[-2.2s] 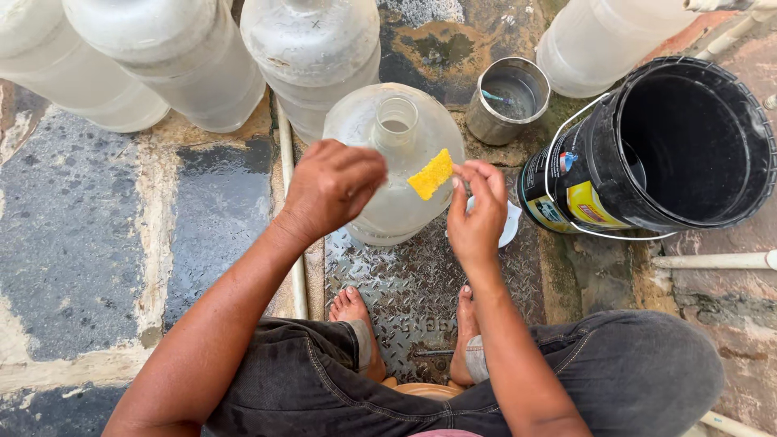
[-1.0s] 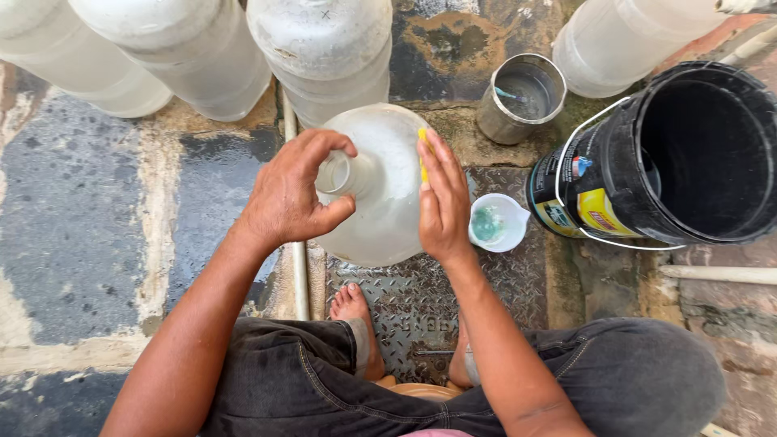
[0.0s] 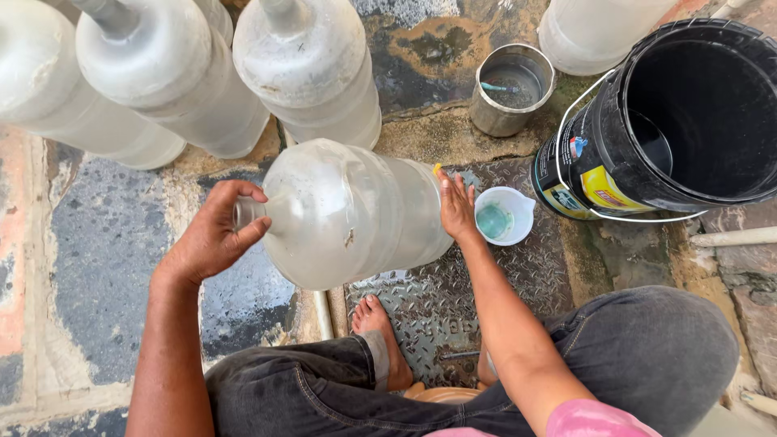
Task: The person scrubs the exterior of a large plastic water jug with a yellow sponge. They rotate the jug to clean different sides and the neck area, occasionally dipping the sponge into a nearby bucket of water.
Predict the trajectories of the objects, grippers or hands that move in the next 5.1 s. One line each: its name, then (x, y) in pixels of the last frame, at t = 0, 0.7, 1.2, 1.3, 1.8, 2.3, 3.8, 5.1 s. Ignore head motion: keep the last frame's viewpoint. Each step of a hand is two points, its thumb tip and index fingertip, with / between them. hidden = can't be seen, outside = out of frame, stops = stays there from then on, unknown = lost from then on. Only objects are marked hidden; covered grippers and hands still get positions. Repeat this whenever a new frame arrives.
large translucent plastic water jug: (352, 214) (375, 194) (361, 192) (375, 199) (371, 199) (370, 200) (362, 216) (356, 219)
yellow sponge: (438, 171) (406, 115) (415, 131) (423, 125) (521, 178) (480, 175) (385, 170) (465, 197)
left hand: (266, 222)/(259, 198) (391, 179)/(375, 126) (391, 183)/(382, 139) (378, 213)/(385, 172) (301, 227)/(290, 196) (332, 207)/(317, 178) (280, 206)/(251, 194) (248, 210)/(208, 202)
right hand: (433, 176)/(432, 160) (429, 115)/(408, 113) (406, 174)/(415, 139) (424, 141)/(421, 120) (519, 181)/(518, 176) (478, 179)/(475, 172) (407, 197)/(396, 173) (460, 200)/(464, 198)

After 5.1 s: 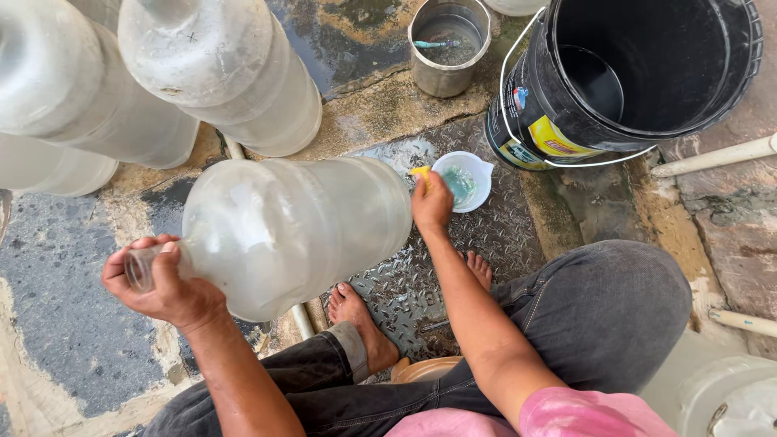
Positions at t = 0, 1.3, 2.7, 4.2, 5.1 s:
large translucent plastic water jug: (291, 231) (298, 209) (290, 217) (337, 105) (375, 46)
yellow sponge: (421, 174) (302, 121) (369, 140) outside (468, 163)
left hand: (165, 249)/(118, 250) (333, 177)/(280, 146) (160, 247)/(122, 248) (249, 259)/(225, 231) (359, 198)/(338, 182)
right hand: (416, 178)/(421, 174) (318, 135)/(309, 100) (357, 141)/(359, 130) outside (359, 186)/(364, 179)

